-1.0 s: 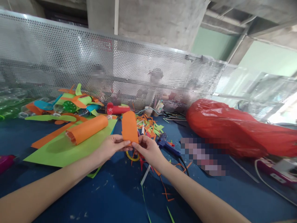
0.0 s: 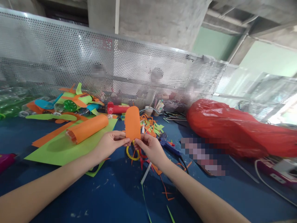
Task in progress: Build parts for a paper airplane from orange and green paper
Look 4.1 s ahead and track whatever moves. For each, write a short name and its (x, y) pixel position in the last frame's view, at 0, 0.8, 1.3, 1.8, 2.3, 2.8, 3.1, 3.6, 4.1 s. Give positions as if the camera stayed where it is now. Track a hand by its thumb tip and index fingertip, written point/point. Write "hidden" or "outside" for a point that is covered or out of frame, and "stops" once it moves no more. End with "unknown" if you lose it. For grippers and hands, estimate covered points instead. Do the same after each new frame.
orange paper wing cutout: (133, 124) (130, 126) (130, 128) (129, 128) (120, 129) (123, 133) (133, 131) (137, 129) (131, 139)
left hand: (132, 140)/(133, 138) (132, 142)/(134, 138) (133, 145)/(134, 143) (131, 143)/(133, 142) (129, 137)/(127, 136) (130, 136)/(129, 136) (128, 132)/(130, 137) (125, 130)/(126, 129) (126, 134)/(130, 129)
right hand: (134, 140)/(134, 141) (136, 138)/(136, 142) (133, 143)/(133, 143) (137, 138)/(136, 144) (133, 143)/(138, 142) (130, 146)/(129, 143) (140, 132)/(137, 139) (144, 130)/(140, 137) (137, 136)/(138, 141)

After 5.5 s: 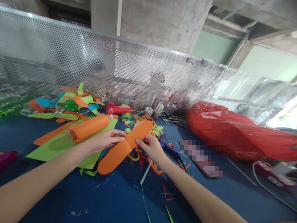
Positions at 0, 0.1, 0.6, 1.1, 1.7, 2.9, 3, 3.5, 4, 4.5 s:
orange paper wing cutout: (127, 144) (128, 142) (128, 135) (126, 135) (115, 131) (114, 134) stops
yellow and red scissors: (137, 154) (137, 154) (137, 154) (137, 149) (142, 138) (138, 150) stops
left hand: (126, 138)/(127, 136) (126, 138)/(127, 135) (124, 135)/(125, 131) (123, 136)/(127, 129) (116, 130)/(122, 121) (113, 133)/(122, 119) (113, 135)/(123, 120) stops
right hand: (135, 139)/(136, 141) (136, 138)/(137, 140) (141, 135)/(139, 143) (138, 150)/(142, 143) (135, 137)/(137, 140) (134, 148)/(142, 164) stops

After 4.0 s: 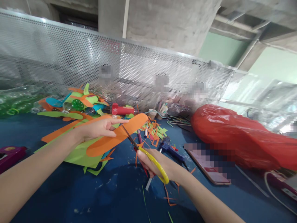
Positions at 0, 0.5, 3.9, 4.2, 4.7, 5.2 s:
orange paper wing cutout: (117, 135) (117, 135) (97, 145) (96, 148) (97, 159) (101, 155)
orange paper wing half: hidden hidden (125, 132) (128, 140) (132, 150) (136, 149)
yellow and red scissors: (142, 152) (141, 152) (145, 140) stops
left hand: (119, 135)/(129, 121) (117, 135)/(128, 122) (108, 141)/(124, 127) (108, 146)/(126, 134) (109, 155)/(126, 141) (114, 152)/(123, 147)
right hand: (137, 151)/(145, 167) (136, 151)/(147, 168) (142, 143)/(152, 147) (145, 140)/(148, 140) (132, 147)/(135, 143) (135, 146)/(140, 140)

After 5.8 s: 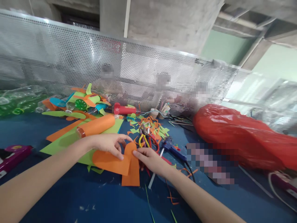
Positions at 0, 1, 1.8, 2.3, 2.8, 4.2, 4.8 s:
orange paper wing cutout: (110, 162) (127, 152) (141, 127) stops
orange paper wing half: (131, 167) (134, 161) (141, 131) stops
green paper sheet: (79, 142) (79, 142) (79, 142) (89, 142) (99, 142) (114, 151) (121, 140)
left hand: (123, 160)/(133, 143) (129, 143)/(128, 142) (112, 154)/(111, 145) unknown
right hand: (131, 151)/(135, 160) (141, 151)/(144, 150) (137, 146)/(135, 137) (136, 150)/(133, 151) (128, 163)/(122, 156) (143, 163)/(134, 160) (145, 160)/(136, 155)

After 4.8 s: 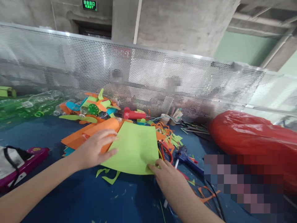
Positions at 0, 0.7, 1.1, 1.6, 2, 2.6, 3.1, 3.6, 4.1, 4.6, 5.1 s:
green paper sheet: (134, 149) (135, 152) (136, 150) (136, 150) (136, 150) (136, 149) (127, 154) stops
left hand: (116, 152)/(119, 142) (119, 178)/(117, 178) (117, 166)/(117, 168) (116, 164)/(118, 163) (117, 165)/(116, 164) (118, 166)/(115, 162) (110, 178)/(109, 176) (110, 178)/(109, 175) (109, 177)/(110, 175) (109, 177)/(110, 175) (110, 176)/(114, 174)
right hand: (159, 173)/(149, 166) (140, 183)/(140, 184) (146, 176)/(144, 174) (147, 175)/(144, 176) (147, 175)/(145, 175) (146, 171)/(150, 171) (144, 177)/(147, 177) (146, 177)/(149, 177) stops

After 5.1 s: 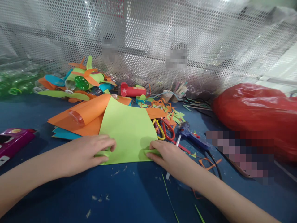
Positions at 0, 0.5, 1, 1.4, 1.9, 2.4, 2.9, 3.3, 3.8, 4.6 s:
left hand: (108, 156)/(114, 154) (110, 161)/(128, 167) (124, 170)/(133, 167) stops
right hand: (149, 154)/(152, 156) (149, 154)/(152, 156) (148, 153)/(147, 153) (141, 166)/(135, 166) (141, 166)/(135, 165) (142, 170)/(136, 165) (154, 162)/(162, 167) (162, 158)/(173, 168) (150, 151)/(150, 143) (155, 163)/(147, 153)

